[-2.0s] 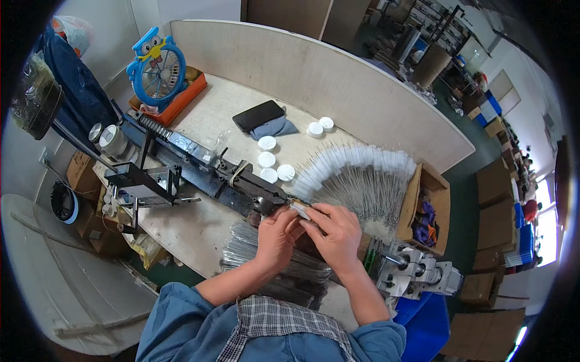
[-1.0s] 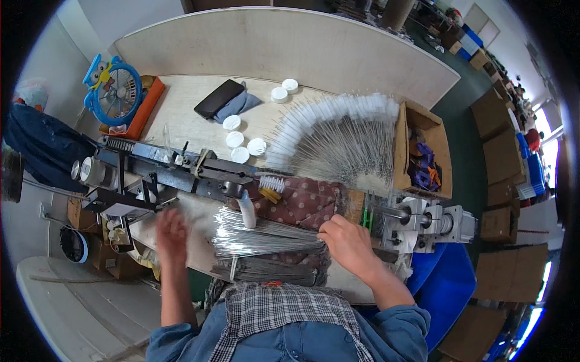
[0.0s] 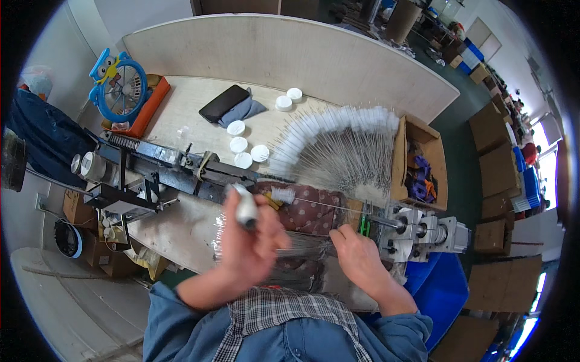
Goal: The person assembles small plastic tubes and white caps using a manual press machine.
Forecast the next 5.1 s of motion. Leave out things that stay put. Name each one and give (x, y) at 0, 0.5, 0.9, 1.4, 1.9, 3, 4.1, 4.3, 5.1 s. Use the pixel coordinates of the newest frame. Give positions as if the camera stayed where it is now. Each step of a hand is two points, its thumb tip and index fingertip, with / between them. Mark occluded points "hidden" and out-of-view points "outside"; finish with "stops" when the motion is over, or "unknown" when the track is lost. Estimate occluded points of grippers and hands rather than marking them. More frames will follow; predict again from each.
white-wrapped clamp lever: (245, 206) (220, 203) (220, 203) (220, 203) (254, 217) stops
small brass bristle comb: (273, 201) (273, 201) (273, 201) (273, 201) (273, 201) (273, 219) (282, 185) (278, 192) (278, 184)
wire brush with white bristles: hidden hidden (343, 200) (255, 184) (262, 182) (282, 185) (272, 181) (270, 186) (269, 187)
left hand: (241, 200)/(265, 212) (349, 222)/(352, 208) (330, 192)/(332, 185) (224, 209)/(234, 211) (263, 210)/(251, 218) (174, 210)/(180, 211) (269, 191)/(277, 194) (267, 190)/(279, 198) (270, 192)/(272, 190)
right hand: (342, 249)/(340, 241) (390, 195)/(390, 185) (363, 214)/(365, 213) (261, 190)/(264, 185) (270, 190)/(272, 186) (287, 220)/(286, 210) (285, 188)/(287, 182) (286, 186)/(288, 184) (288, 200)/(284, 188)

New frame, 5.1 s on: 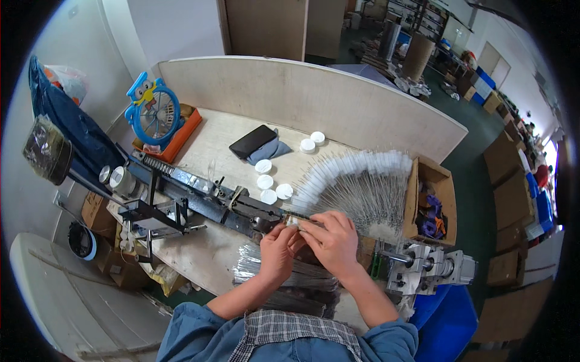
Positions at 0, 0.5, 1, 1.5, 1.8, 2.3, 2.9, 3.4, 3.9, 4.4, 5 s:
white-wrapped clamp lever: (273, 245) (273, 245) (273, 245) (273, 245) (273, 245) (273, 245) (273, 245) (273, 245) (273, 245) (276, 244) (251, 230)
small brass bristle comb: (301, 219) (297, 217) (299, 218) (302, 220) (296, 216) (295, 218) (298, 235) stops
wire brush with white bristles: (292, 222) (287, 220) (290, 222) (293, 224) (292, 223) (290, 222) (292, 228) (305, 227) stops
black cutter crank handle: (144, 259) (144, 259) (144, 259) (144, 259) (144, 259) (144, 259) (144, 259) (144, 259) (131, 245) (145, 257) (145, 257)
left hand: (293, 226)/(294, 225) (289, 225)/(296, 222) (274, 223)/(289, 223) (292, 226)/(295, 224) (288, 225)/(293, 222) (290, 224)/(295, 223) (269, 221)/(292, 222) (278, 237)/(283, 231) (131, 244)/(139, 248) (283, 248)/(279, 239) (331, 277)/(336, 267)
right hand: (308, 234)/(306, 223) (298, 234)/(293, 219) (291, 230)/(293, 211) (305, 234)/(303, 221) (303, 232)/(302, 220) (302, 233)/(300, 220) (316, 241)/(319, 233) (331, 267)/(333, 261) (343, 274)/(344, 273) (349, 279)/(346, 275) (354, 284)/(358, 276)

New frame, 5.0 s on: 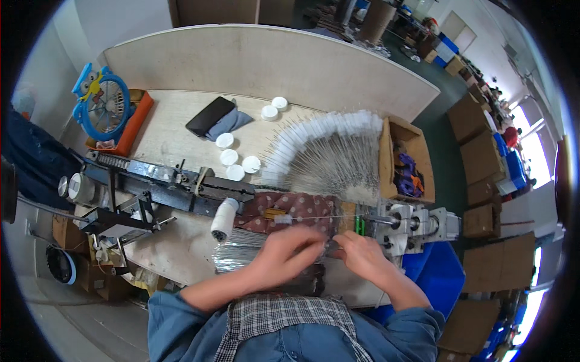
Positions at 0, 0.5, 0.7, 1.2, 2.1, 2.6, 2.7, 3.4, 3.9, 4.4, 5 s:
white-wrapped clamp lever: (224, 218) (224, 218) (224, 218) (224, 218) (224, 218) (220, 224) (224, 224) (242, 222) (245, 227) hidden hidden
small brass bristle comb: (275, 214) (275, 214) (275, 214) (275, 214) (275, 214) (275, 214) (275, 214) (269, 223) (265, 229) (300, 202) (266, 190)
wire brush with white bristles: hidden hidden hidden hidden (327, 221) (249, 196) (253, 195) hidden hidden hidden (263, 195)
left hand: (317, 253)/(320, 241) (354, 219)/(358, 211) (356, 219)/(359, 211) (339, 201)/(345, 190) (284, 248)/(284, 239) (217, 221)/(232, 225) (220, 208)/(245, 214) (255, 229)/(248, 230) (156, 230)/(162, 231) (276, 215)/(283, 215) (260, 203)/(267, 205)
right hand: (340, 253)/(342, 244) (329, 272)/(329, 264) (339, 277)/(334, 271) (383, 209)/(379, 195) (353, 218)/(353, 210) (253, 201)/(256, 198) (257, 200)/(261, 197) (273, 226)/(269, 217) (272, 231)/(275, 225) (313, 202)/(311, 192) (279, 197)/(279, 191)

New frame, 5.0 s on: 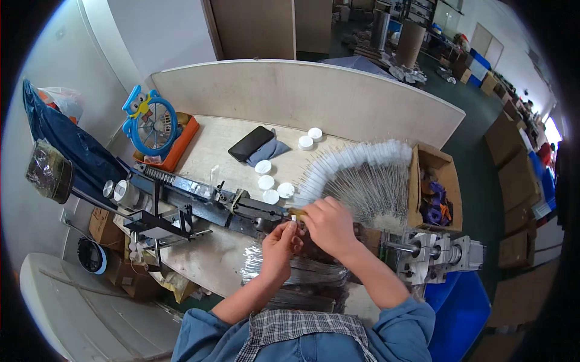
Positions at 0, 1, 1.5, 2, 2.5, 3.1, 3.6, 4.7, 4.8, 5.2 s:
small brass bristle comb: (297, 213) (301, 216) (300, 215) (299, 215) (298, 215) (297, 217) (294, 230) stops
wire brush with white bristles: (295, 216) (292, 219) (293, 220) (300, 222) (299, 221) (299, 222) (299, 225) (306, 224) stops
black cutter crank handle: (153, 268) (153, 268) (153, 268) (153, 268) (153, 268) (153, 268) (153, 268) (146, 256) (153, 267) (153, 267)
left hand: (291, 224)/(298, 226) (291, 225)/(294, 226) (291, 225)/(296, 224) (289, 224)/(299, 222) (293, 222)/(296, 223) (297, 226)/(298, 220) (267, 221)/(297, 222) (147, 257)/(155, 257) (168, 258)/(176, 258) (293, 241)/(294, 241)
right hand: (308, 220)/(309, 214) (304, 231)/(301, 219) (303, 232)/(297, 218) (304, 230)/(302, 214) (307, 233)/(305, 220) (308, 233)/(308, 221) (323, 240)/(324, 231) (350, 273)/(352, 267) (352, 274)/(353, 268) (361, 279)/(358, 270)

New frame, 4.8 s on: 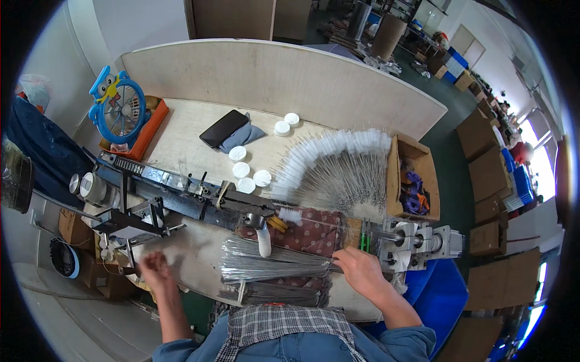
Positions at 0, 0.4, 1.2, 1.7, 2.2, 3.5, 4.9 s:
white-wrapped clamp lever: (263, 240) (264, 232) (227, 226) (227, 226) (265, 239) (257, 237) hidden
small brass bristle comb: (276, 224) (276, 224) (276, 224) (276, 224) (276, 224) (291, 235) (288, 212)
left hand: (142, 256)/(150, 254) (275, 233)/(275, 232) (344, 218)/(346, 214) (262, 248)/(263, 243) (272, 235)/(254, 244) (200, 234)/(204, 235) (261, 209)/(282, 211)
right hand: (337, 264)/(338, 258) (346, 268)/(342, 259) (368, 218)/(371, 215) (286, 219)/(288, 215) (274, 212)/(277, 208) (304, 234)/(304, 225) (288, 217)/(290, 206)

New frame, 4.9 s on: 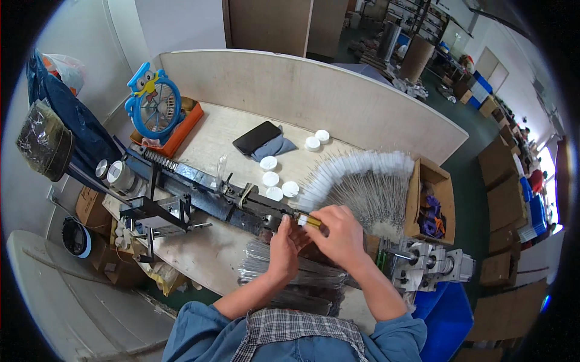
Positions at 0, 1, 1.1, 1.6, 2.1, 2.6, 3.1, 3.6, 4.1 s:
black cutter crank handle: (145, 258) (145, 258) (145, 258) (145, 258) (145, 258) (145, 258) (145, 258) (145, 258) (129, 243)
left hand: (286, 217)/(305, 221) (298, 226)/(301, 221) (296, 224)/(302, 220) (295, 224)/(302, 222) (302, 225)/(304, 221) (303, 225)/(303, 224) (289, 220)/(303, 219) (284, 225)/(299, 225) (129, 242)/(135, 245)
right hand: (310, 227)/(314, 216) (307, 234)/(303, 219) (307, 233)/(304, 218) (311, 231)/(311, 217) (315, 233)/(316, 221) (315, 232)/(317, 218) (324, 235)/(328, 224) (336, 254)/(339, 247) (346, 272)/(344, 270)

